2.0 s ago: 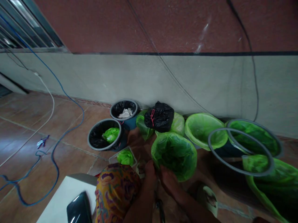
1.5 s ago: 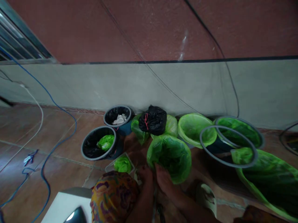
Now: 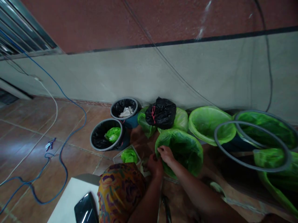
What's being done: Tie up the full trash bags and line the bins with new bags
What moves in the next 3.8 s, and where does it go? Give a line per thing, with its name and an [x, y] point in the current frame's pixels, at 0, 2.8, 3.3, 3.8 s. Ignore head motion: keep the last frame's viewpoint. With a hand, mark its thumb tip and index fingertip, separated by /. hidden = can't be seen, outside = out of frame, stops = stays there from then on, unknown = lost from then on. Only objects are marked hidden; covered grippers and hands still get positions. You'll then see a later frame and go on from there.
gray plastic bin ring: [251, 146] [171, 124] [169, 122] [166, 118]
left hand: [159, 158]/[158, 155] [149, 121]/[147, 121] [147, 119]/[145, 119] [145, 118]/[143, 118]
right hand: [158, 149]/[157, 152] [195, 149]/[197, 144] [195, 139]/[194, 141] unknown

